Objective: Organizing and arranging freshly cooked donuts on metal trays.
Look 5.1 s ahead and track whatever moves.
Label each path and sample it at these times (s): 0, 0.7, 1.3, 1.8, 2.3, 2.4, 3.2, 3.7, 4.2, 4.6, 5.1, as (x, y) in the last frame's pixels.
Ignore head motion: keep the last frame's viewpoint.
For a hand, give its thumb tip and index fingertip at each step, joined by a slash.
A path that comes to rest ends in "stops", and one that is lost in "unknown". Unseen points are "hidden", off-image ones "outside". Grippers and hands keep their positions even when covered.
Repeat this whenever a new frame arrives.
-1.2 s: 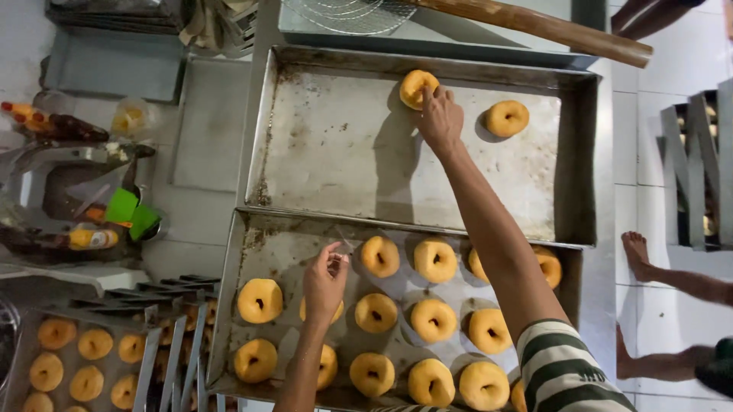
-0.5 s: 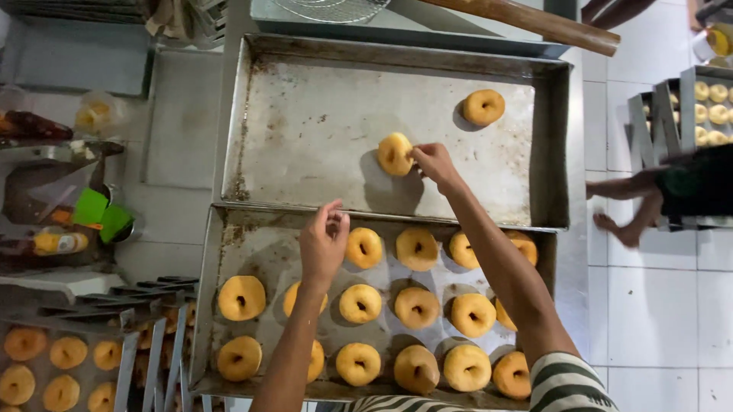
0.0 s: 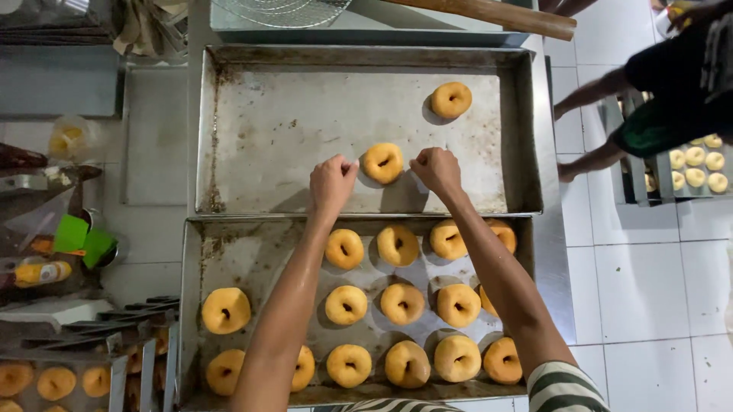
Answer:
golden ring donut: (383, 162) (384, 168) (374, 168) (303, 221) (258, 251) (254, 249) (238, 246) (236, 250) (240, 259) (231, 262) (231, 262)
left hand: (356, 163)/(346, 169) (359, 169)/(356, 164) (353, 173)/(350, 171) (288, 238)/(282, 235) (239, 264)/(237, 258) (232, 264)/(229, 256) (232, 277)/(225, 268) (234, 277)/(228, 270) (246, 279)/(239, 268) (311, 242)/(304, 227) (357, 214)/(351, 204)
right hand: (411, 163)/(419, 166) (414, 169)/(413, 165) (401, 169)/(399, 165) (330, 207)/(328, 205) (282, 251)/(280, 246) (280, 252)/(279, 245) (267, 261)/(264, 247) (316, 258)/(312, 242) (354, 256)/(351, 243) (431, 208)/(430, 201) (464, 137)/(466, 133)

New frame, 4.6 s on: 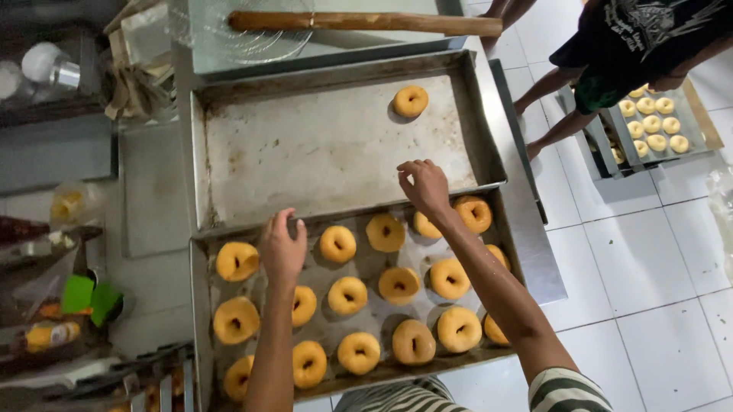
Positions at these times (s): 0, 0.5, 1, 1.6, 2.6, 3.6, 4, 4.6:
golden ring donut: (410, 102) (410, 102) (405, 101) (406, 107) (395, 143) (282, 235) (285, 244) (295, 257)
left hand: (300, 221)/(292, 210) (338, 194)/(331, 187) (379, 128)/(374, 120) (390, 113)/(387, 114) (376, 144)/(376, 137) (267, 246)/(263, 239) (273, 256)/(266, 250) (215, 334)/(199, 327)
right hand: (402, 176)/(400, 171) (421, 116)/(422, 113) (421, 95)/(425, 89) (421, 104)/(423, 93) (415, 142)/(417, 136) (303, 226)/(299, 221) (303, 241)/(303, 236) (465, 267)/(469, 257)

